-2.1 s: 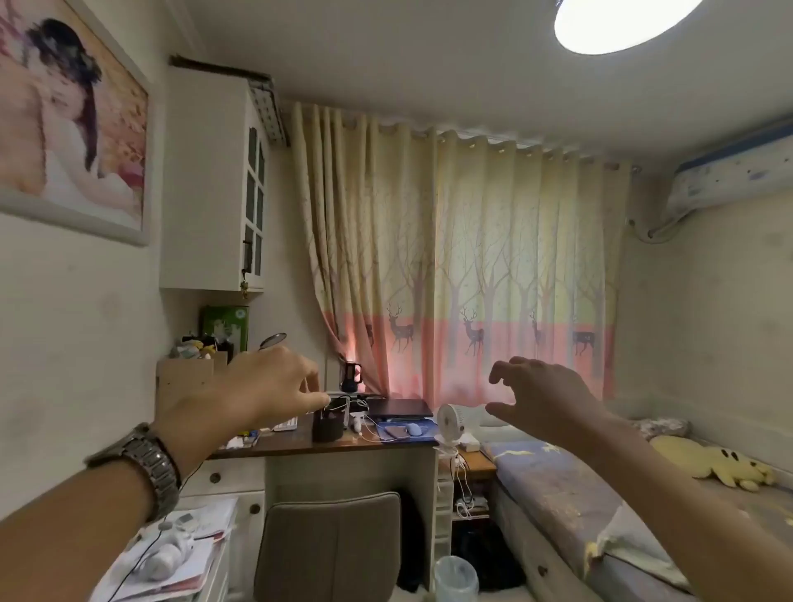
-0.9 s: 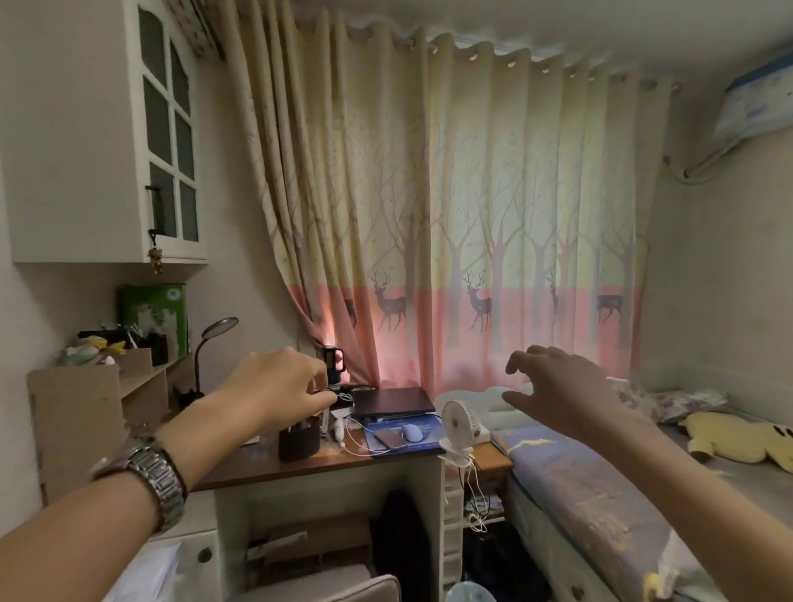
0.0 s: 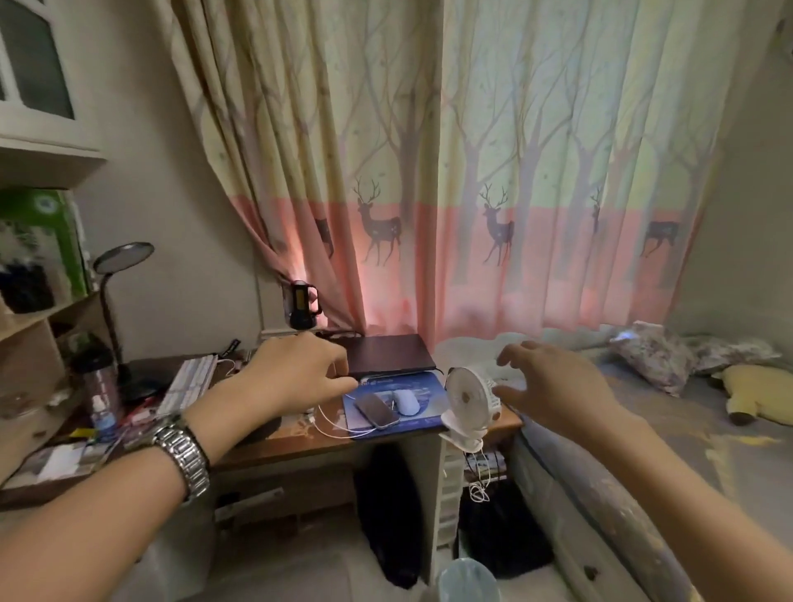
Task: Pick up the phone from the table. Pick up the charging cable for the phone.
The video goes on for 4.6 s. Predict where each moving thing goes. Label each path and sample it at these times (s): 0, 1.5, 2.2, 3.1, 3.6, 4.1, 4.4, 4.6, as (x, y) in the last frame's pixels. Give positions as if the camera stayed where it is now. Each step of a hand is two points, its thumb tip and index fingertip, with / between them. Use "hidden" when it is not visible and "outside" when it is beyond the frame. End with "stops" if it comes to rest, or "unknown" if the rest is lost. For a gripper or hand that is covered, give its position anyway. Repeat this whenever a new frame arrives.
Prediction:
black smartphone: (375, 411) (374, 399) (376, 408) (376, 403) (397, 393) (410, 396) (410, 393) (411, 384)
white charging cable: (330, 432) (330, 432) (330, 432) (330, 432) (324, 441) (329, 446) (375, 417) (378, 401)
left hand: (362, 378)/(348, 371) (370, 389)/(359, 388) (376, 401)/(360, 396) (361, 388)/(359, 385) (373, 427)/(370, 422) (373, 423)/(371, 428) (375, 407)/(377, 407) (376, 391)/(380, 390)
right hand: (488, 378)/(492, 349) (377, 410)/(380, 394) (373, 412)/(378, 397) (369, 408)/(377, 386) (388, 402)/(398, 374) (401, 403)/(412, 378) (402, 401)/(413, 373) (402, 392)/(413, 365)

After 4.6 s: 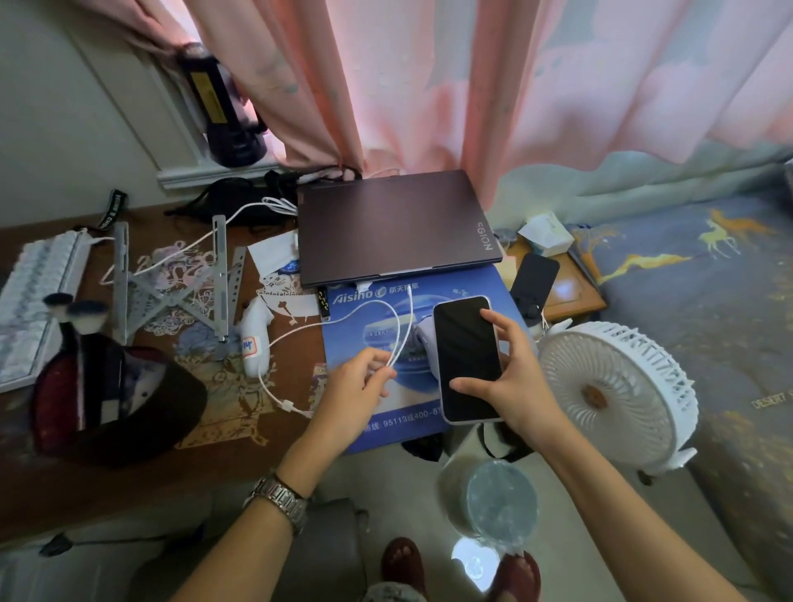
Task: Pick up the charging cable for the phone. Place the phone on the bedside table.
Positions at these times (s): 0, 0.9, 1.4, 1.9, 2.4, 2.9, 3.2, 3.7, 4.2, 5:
black smartphone: (468, 359) outside outside outside outside (758, 263) (678, 273) (596, 286) (567, 285) (564, 289)
white charging cable: (392, 360) outside outside outside outside (695, 281) (645, 289) (588, 302) (578, 302) (575, 302)
left hand: (388, 366)/(396, 360) outside outside outside outside (701, 269)/(693, 262) (647, 276)/(645, 269) (586, 293)/(585, 288) (575, 298)/(574, 294) (570, 295)/(567, 290)
right hand: (449, 385)/(477, 314) outside outside outside outside (763, 277)/(765, 230) (684, 282)/(679, 248) (597, 292)/(596, 265) (568, 293)/(568, 268) (563, 296)/(567, 270)

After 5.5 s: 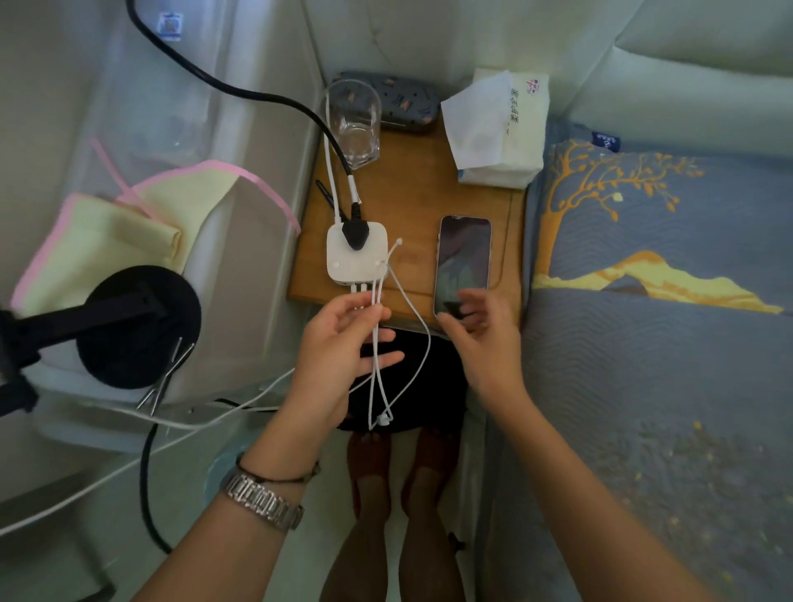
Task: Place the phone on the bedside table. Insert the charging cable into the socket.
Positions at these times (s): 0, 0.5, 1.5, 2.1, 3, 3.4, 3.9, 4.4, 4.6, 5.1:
white charging cable: (375, 341) (374, 356) (441, 446) (393, 287) (399, 271) (399, 271) (409, 272) (438, 363) (412, 370) (364, 387)
left hand: (378, 307)/(382, 297) (371, 298)/(374, 286) (369, 361)/(377, 357) (371, 347)/(376, 344) (421, 327)/(427, 320) (424, 330)/(430, 323) (406, 339)/(412, 327) (429, 372)/(439, 360) (418, 388)/(430, 370) (345, 325)/(350, 318)
right hand: (440, 315)/(454, 295) (411, 406)/(390, 405) (589, 297)/(599, 283) (547, 289)/(557, 277) (523, 339)/(533, 325) (530, 329)/(535, 321) (554, 284)/(570, 290) (441, 328)/(433, 328) (429, 326)/(425, 324) (385, 329)/(388, 332)

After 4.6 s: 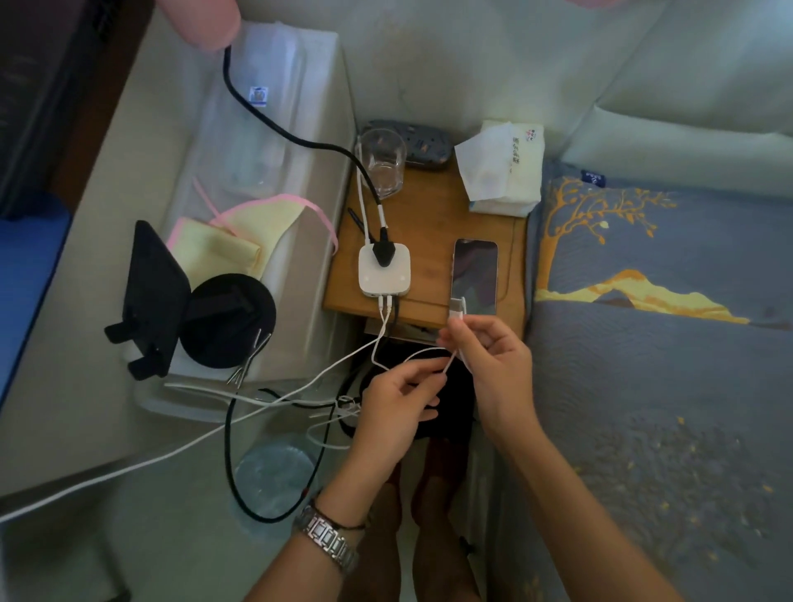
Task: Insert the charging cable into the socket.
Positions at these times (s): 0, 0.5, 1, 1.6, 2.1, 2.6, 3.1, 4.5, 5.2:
white charging cable: (440, 357) (394, 378) (377, 436) (362, 428) (364, 429) (369, 423) (375, 421) (386, 444) (411, 441)
left hand: (443, 374)/(454, 358) (379, 327)/(383, 321) (361, 288)/(360, 281) (366, 283)/(358, 271) (373, 281)/(364, 270) (380, 279)/(369, 261) (383, 277)/(368, 260) (368, 280)/(360, 263) (384, 388)/(380, 381)
right hand: (455, 320)/(450, 320) (411, 330)/(414, 333) (388, 323)/(389, 320) (375, 310)/(374, 314) (381, 305)/(381, 308) (385, 298)/(386, 300) (388, 291)/(389, 297) (425, 354)/(424, 349) (433, 361)/(433, 353)

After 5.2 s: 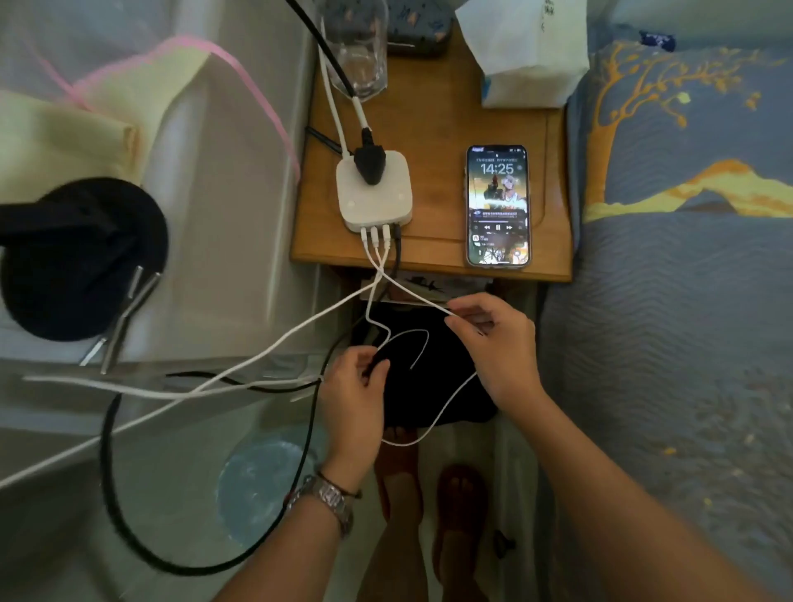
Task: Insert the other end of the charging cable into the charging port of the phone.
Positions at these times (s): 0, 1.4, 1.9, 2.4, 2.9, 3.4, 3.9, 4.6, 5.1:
white charging cable: (428, 428) (418, 405) (383, 432) (359, 521) outside outside outside (357, 522) outside
left hand: (386, 360)/(379, 351) (392, 444)/(399, 439) (399, 474)/(394, 454) (386, 548)/(385, 519) outside unknown
right hand: (449, 317)/(447, 306) (452, 326)/(454, 314) (510, 394)/(512, 375) (499, 493)/(502, 470) (514, 475)/(537, 437) (476, 499)/(470, 496) (551, 425)/(530, 431) (635, 405)/(615, 411) (663, 380)/(646, 386)

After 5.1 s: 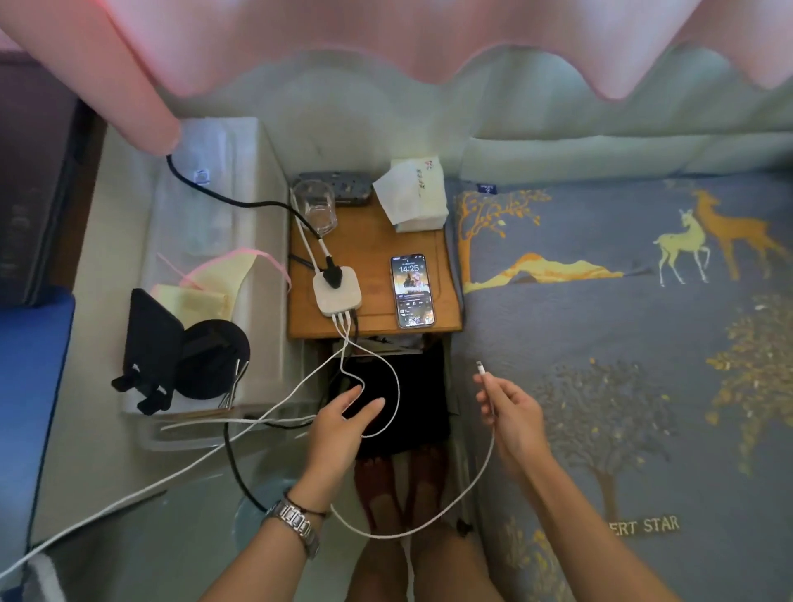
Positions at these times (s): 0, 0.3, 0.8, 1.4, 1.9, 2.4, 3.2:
white charging cable: (384, 536) (396, 425) (379, 384) (389, 358) (397, 356) stops
left hand: (382, 399)/(362, 383) (391, 345)/(377, 333) (406, 270)/(389, 255) (417, 273)/(403, 250) (418, 274)/(404, 251) (417, 274)/(405, 253) (417, 281)/(393, 248)
right hand: (484, 376)/(474, 380) (465, 362)/(458, 364) (421, 347)/(419, 347) (418, 339)/(416, 338) (416, 339)/(415, 336) (418, 334)/(417, 333) (422, 332)/(424, 332)

